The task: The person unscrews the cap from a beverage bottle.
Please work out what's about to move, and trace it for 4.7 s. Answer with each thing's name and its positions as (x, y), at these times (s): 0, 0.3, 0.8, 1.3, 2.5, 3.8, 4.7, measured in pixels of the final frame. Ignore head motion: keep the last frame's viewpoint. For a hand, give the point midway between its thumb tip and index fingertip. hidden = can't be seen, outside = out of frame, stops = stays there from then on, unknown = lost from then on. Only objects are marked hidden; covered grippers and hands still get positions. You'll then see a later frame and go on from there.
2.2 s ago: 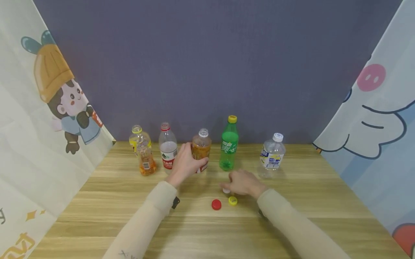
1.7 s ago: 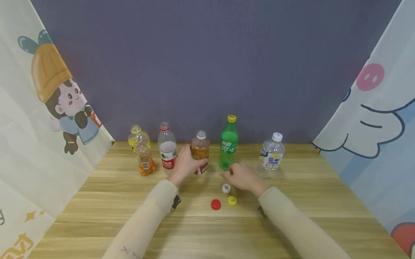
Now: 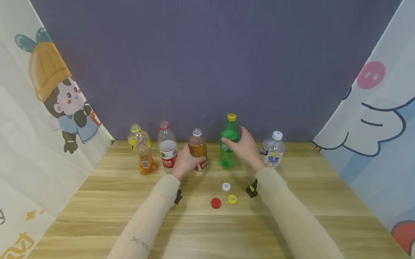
green Sprite bottle: (228, 144) (229, 144) (228, 144) (229, 146) (223, 151) (218, 158) (215, 163)
golden yellow Sprite cap: (231, 117) (232, 116) (232, 117) (233, 118) (233, 118) (242, 136) (243, 153)
left hand: (199, 152) (199, 152) (198, 157) (198, 168) (219, 155) (221, 163) (212, 166)
right hand: (235, 132) (233, 132) (231, 134) (231, 136) (226, 141) (232, 147) (247, 150)

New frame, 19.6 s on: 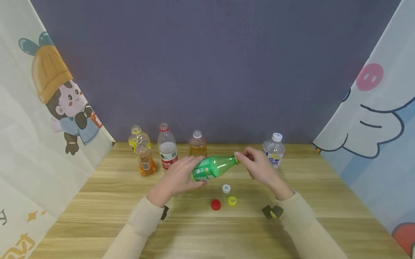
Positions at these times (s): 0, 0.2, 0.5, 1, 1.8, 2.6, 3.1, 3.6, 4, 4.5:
green Sprite bottle: (207, 168) (208, 168) (208, 168) (208, 169) (207, 170) (207, 168) (209, 165) (212, 161) (214, 159) (217, 155)
golden yellow Sprite cap: (237, 159) (237, 158) (239, 158) (239, 161) (238, 161) (243, 162) (243, 170) (243, 177) (243, 181) (243, 186)
left hand: (207, 172) (206, 172) (206, 172) (207, 172) (206, 173) (207, 172) (209, 170) (214, 166) (218, 162) (221, 158)
right hand: (240, 159) (240, 158) (247, 159) (243, 161) (240, 164) (245, 167) (243, 176) (244, 182) (245, 185) (245, 191)

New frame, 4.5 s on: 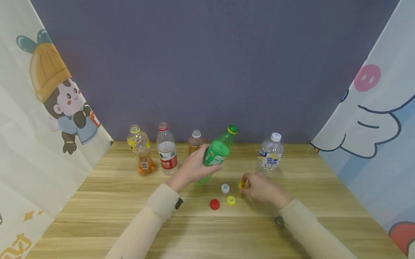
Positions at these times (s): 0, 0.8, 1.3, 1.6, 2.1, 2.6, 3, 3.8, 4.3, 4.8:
green Sprite bottle: (216, 155) (218, 151) (221, 152) (222, 152) (223, 151) (225, 149) stops
left hand: (220, 157) (223, 152) (225, 153) stops
right hand: (244, 190) (245, 198) (243, 199) (243, 199) (242, 198) (243, 199) (246, 193) (267, 163) (282, 145) (277, 145)

